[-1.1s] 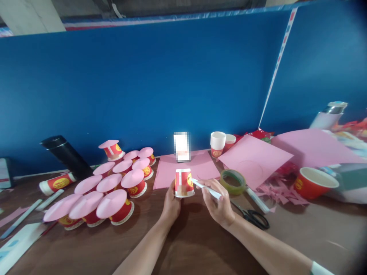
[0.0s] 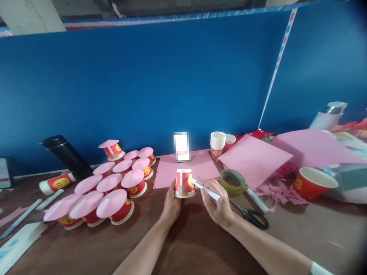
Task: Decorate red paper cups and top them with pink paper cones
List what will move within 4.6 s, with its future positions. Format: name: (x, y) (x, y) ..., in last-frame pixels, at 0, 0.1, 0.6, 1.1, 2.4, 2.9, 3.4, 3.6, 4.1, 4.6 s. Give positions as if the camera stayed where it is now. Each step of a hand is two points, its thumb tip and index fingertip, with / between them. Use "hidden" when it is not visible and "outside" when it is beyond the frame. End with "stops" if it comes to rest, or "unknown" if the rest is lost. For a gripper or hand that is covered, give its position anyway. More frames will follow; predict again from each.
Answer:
red paper cup with cut-out door: (185, 183) (185, 183) (184, 182) (184, 183) (179, 179) (178, 177) (181, 178) stops
white marker pen: (206, 189) (206, 190) (206, 192) (205, 193) (202, 184) (197, 186) (202, 183) stops
right hand: (205, 190)/(197, 184) (206, 190)/(197, 185) (205, 192)/(196, 189) (204, 193)/(196, 188) (199, 189)/(194, 181) (196, 194)/(189, 187) (200, 190)/(196, 185) stops

